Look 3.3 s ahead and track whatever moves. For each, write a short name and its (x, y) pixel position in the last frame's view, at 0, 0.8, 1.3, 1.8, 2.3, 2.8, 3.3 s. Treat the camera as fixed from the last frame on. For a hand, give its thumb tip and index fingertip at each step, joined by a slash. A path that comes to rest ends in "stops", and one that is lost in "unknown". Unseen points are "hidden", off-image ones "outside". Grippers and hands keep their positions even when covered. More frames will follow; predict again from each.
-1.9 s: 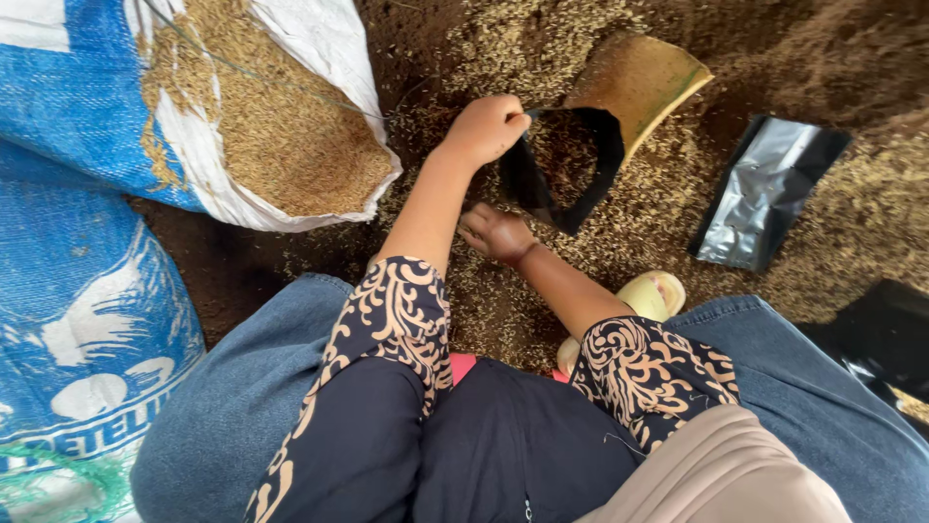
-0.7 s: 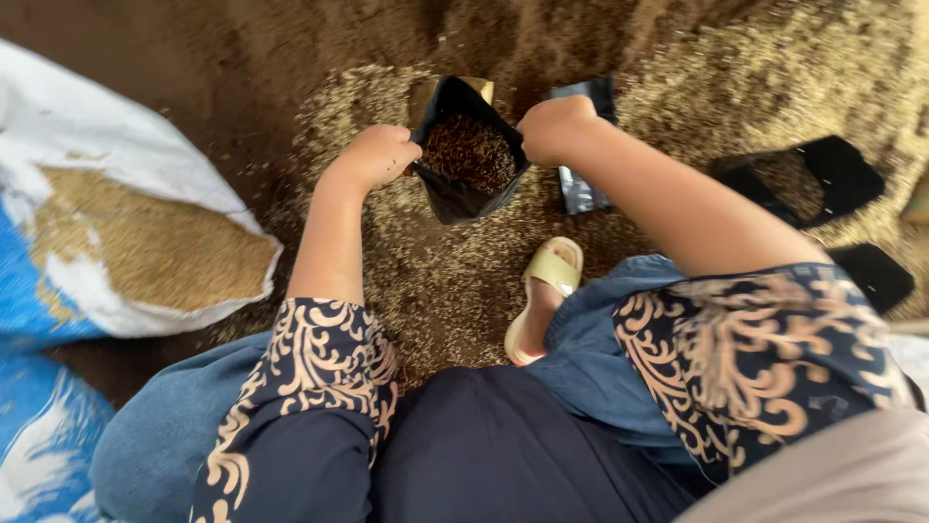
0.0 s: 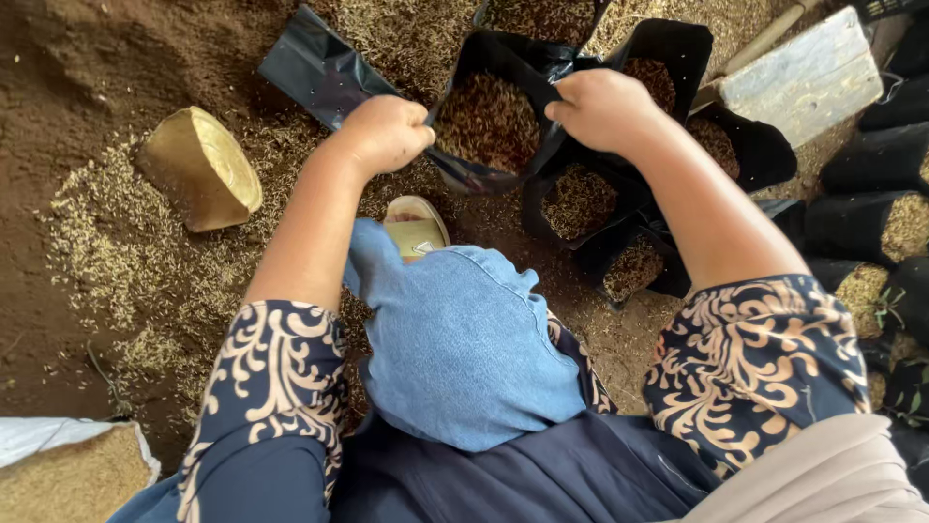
black planting bag filled with soil mix: (491, 116) (488, 158) hidden hidden hidden hidden hidden
yellowish cut plastic scoop: (203, 169) (203, 169) (203, 169) (214, 138) (126, 222) (127, 254) (138, 277)
open blue and white sack of rice husks: (73, 472) (73, 472) (73, 472) (73, 472) (73, 472) outside outside
left hand: (427, 138)/(416, 140) (376, 150)/(375, 151) (199, 270)/(199, 279) (191, 340)/(189, 333) (125, 437)/(119, 430) (151, 413)/(177, 399) outside
right hand: (546, 109)/(567, 111) (464, 85)/(457, 79) (168, 116)/(178, 104) (207, 158)/(224, 112) (119, 247)/(88, 177) (123, 284)/(95, 219) (130, 308)/(101, 242)

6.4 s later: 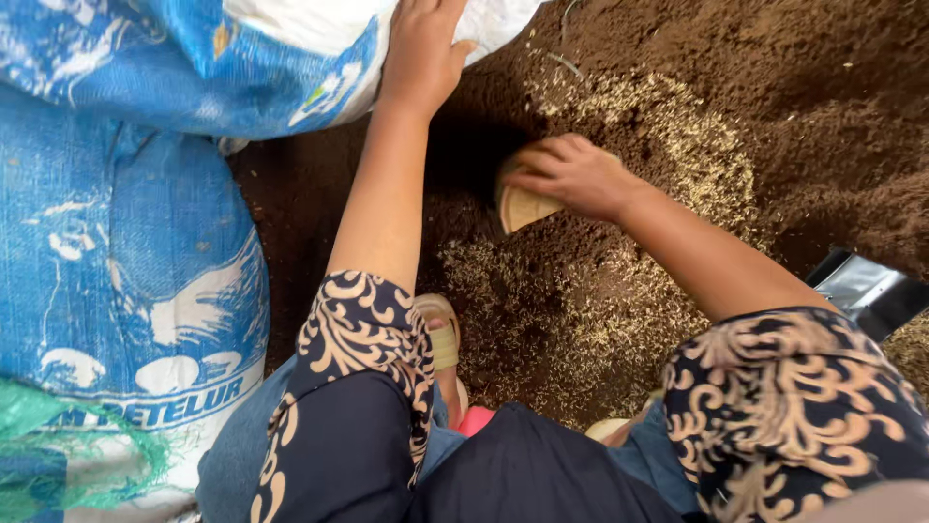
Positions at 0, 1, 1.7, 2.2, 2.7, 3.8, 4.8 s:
yellowish cut plastic scoop: (528, 196) (555, 121) (562, 144) (476, 107) (543, 192) (471, 204) (472, 173)
open blue and white sack of rice husks: (269, 51) (265, 46) (276, 45) (289, 49) (281, 59) (282, 79) (283, 70)
left hand: (474, 43)/outside (473, 38)/outside (478, 42)/outside (478, 48)/outside (481, 46)/outside (476, 55)/(470, 0) (482, 45)/outside
right hand: (557, 182)/(504, 177) (594, 121)/(568, 75) (601, 157)/(568, 106) (502, 104)/(485, 69) (582, 204)/(522, 167) (464, 258)/(433, 255) (468, 186)/(437, 167)

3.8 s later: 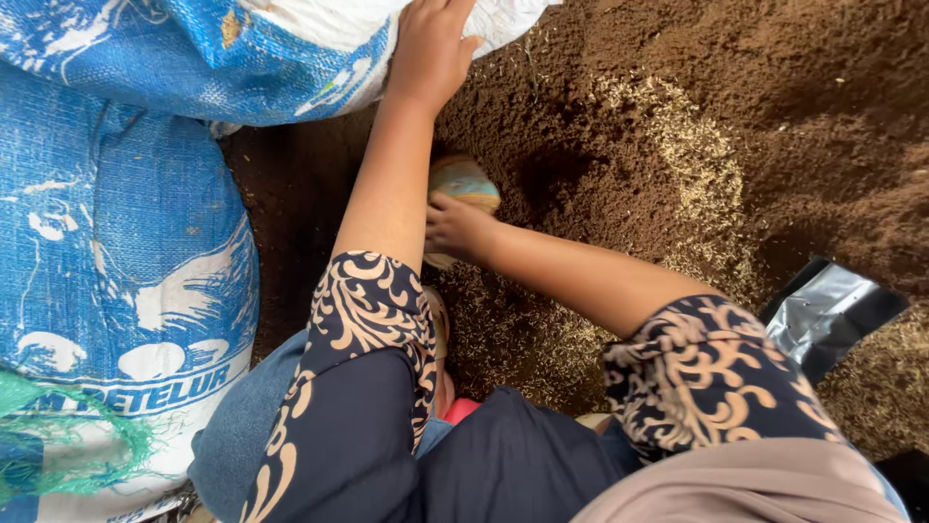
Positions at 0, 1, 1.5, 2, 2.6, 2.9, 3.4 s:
yellowish cut plastic scoop: (462, 196) (466, 165) (597, 226) (584, 191) (651, 155) (694, 166) (686, 167)
open blue and white sack of rice husks: (269, 51) (280, 37) (301, 63) (325, 139) (350, 93) stops
left hand: (479, 41)/outside (485, 32)/outside (482, 50)/outside (501, 181)/(473, 125) (460, 196)/(430, 181) (529, 190)/(505, 176) (565, 198)/(544, 173)
right hand: (453, 251)/(420, 247) (461, 178)/(429, 156) (618, 233)/(569, 192) (620, 206)/(598, 152) (663, 190)/(691, 116) (689, 214)/(732, 137) (687, 205)/(720, 131)

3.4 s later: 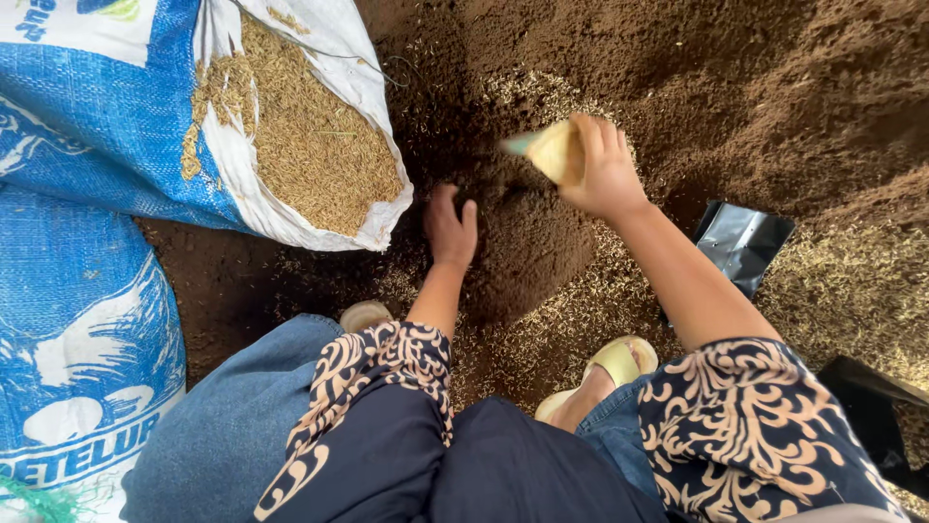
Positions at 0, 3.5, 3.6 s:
left hand: (469, 203)/(446, 184) (491, 198)/(453, 168) (492, 198)/(456, 168)

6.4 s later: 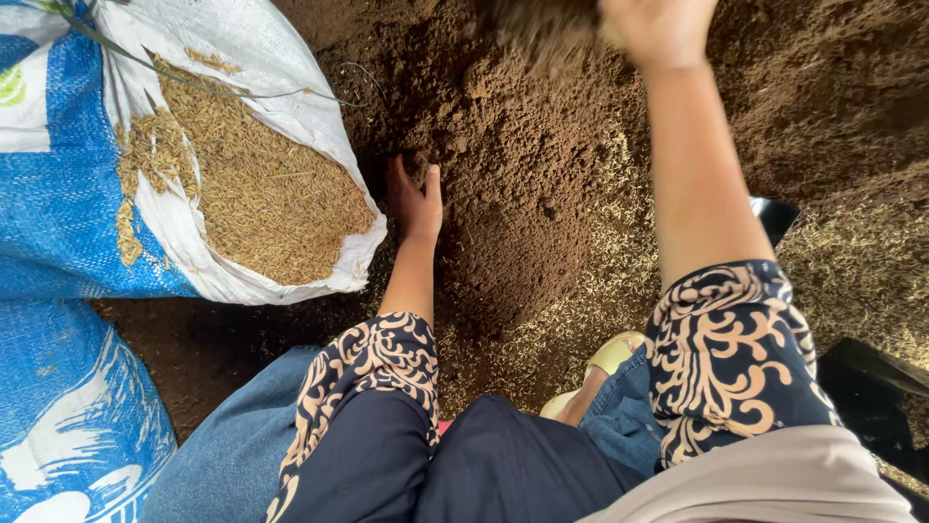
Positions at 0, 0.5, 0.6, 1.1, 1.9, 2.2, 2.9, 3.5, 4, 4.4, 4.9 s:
yellowish cut plastic scoop: (610, 26) hidden hidden hidden (514, 23) (506, 81) (620, 166) (588, 239) stops
brown clod of soil: hidden hidden hidden hidden (459, 179) (448, 184) (437, 215) (482, 221) (485, 221) (487, 218) (500, 213)
left hand: (437, 168)/(396, 156) (458, 177)/(425, 153) (457, 178)/(425, 153) (457, 179)/(427, 153) (476, 187)/(448, 160) (468, 183)/(439, 172) (441, 211)/(435, 199) (470, 214)/(475, 213) (482, 208)/(479, 215) (474, 204)/(480, 218) (499, 208)/(501, 229)

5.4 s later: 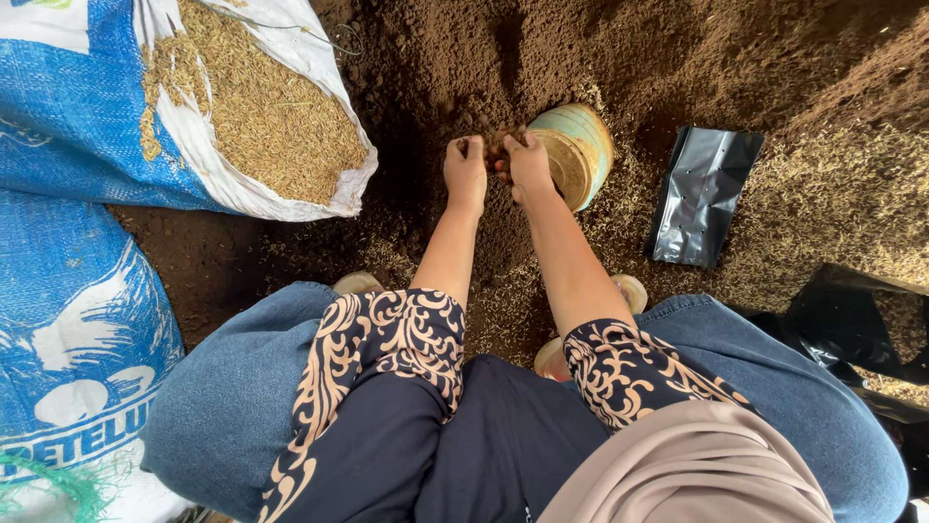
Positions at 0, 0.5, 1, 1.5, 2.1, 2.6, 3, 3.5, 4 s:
yellowish cut plastic scoop: (572, 155) (572, 155) (572, 155) (572, 155) (582, 126) (610, 15) outside (522, 124) outside
brown clod of soil: (470, 150) (472, 160) (494, 150) (493, 150) hidden hidden hidden hidden hidden
left hand: (479, 146)/(479, 146) (475, 157)/(470, 160) (482, 146)/(490, 150) (487, 150)/(488, 142) (456, 167)/(443, 145) (434, 132)/(398, 117) (437, 124)/(401, 112) (432, 122)/(422, 117) (447, 138)/(416, 118)
right hand: (508, 138)/(506, 134) (517, 141)/(507, 143) (509, 139)/(503, 134) (517, 136)/(507, 116) (604, 150)/(613, 100) (617, 31)/outside (590, 32)/outside (560, 146)/(527, 89) outside

